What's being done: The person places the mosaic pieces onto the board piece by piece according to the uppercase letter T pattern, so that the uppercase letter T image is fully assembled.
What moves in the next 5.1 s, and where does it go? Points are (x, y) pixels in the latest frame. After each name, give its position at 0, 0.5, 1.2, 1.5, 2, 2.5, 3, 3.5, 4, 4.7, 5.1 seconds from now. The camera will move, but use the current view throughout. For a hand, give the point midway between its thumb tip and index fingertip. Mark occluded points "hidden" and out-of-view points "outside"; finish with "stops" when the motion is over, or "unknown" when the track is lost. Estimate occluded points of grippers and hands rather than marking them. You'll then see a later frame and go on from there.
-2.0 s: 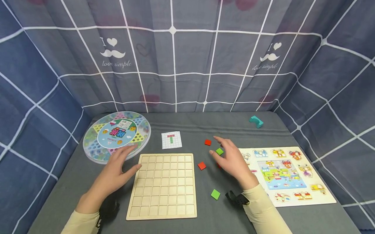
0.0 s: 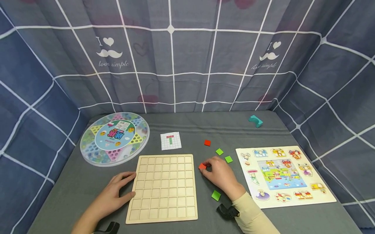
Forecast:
red square mosaic tile: (202, 167) (191, 162) (162, 165) (159, 167) stops
red square mosaic tile: (207, 143) (207, 143) (207, 143) (207, 143) (207, 143) (207, 143) (207, 143) (208, 143) (207, 143) (196, 148) (184, 156)
right hand: (201, 170) (188, 165) (160, 167) (156, 171) (154, 172) (171, 157) (197, 145) (206, 142) (206, 144) (194, 150) (181, 158)

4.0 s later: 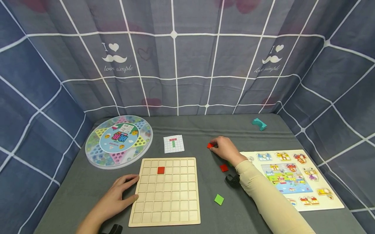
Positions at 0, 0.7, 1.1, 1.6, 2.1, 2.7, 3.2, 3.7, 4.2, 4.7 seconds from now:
red square mosaic tile: (210, 146) (198, 150) (186, 159) (172, 167) (169, 170) stops
right hand: (209, 147) (197, 152) (184, 161) (170, 170) (166, 173) (169, 171) (191, 164) (214, 166) (222, 168) (221, 170)

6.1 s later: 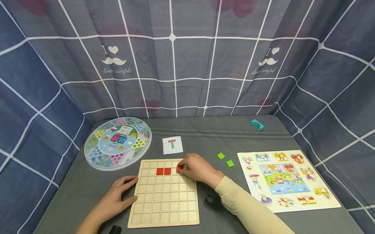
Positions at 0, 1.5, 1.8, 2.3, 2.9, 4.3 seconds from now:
green square mosaic tile: (221, 156) (221, 156) (221, 156) (221, 155) (221, 156) (190, 166)
right hand: (177, 171) (191, 160) (204, 157) (217, 156) (219, 157) (189, 168)

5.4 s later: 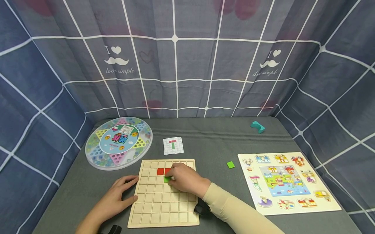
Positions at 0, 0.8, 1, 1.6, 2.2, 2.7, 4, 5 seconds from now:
green square mosaic tile: (231, 164) (231, 164) (231, 165) (231, 165) (230, 166) (224, 167) (171, 185) (167, 188)
right hand: (166, 182) (199, 167) (211, 166) (229, 166) (229, 168) (223, 169) (168, 188) (173, 187)

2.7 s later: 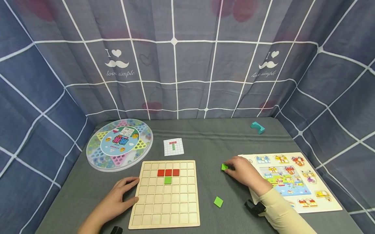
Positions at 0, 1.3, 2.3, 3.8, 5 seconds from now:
green square mosaic tile: (224, 167) (171, 185) (167, 189) stops
green square mosaic tile: (219, 202) hidden hidden (218, 201) (179, 195)
right hand: (223, 169) (169, 188) (173, 188) (215, 204) (177, 198)

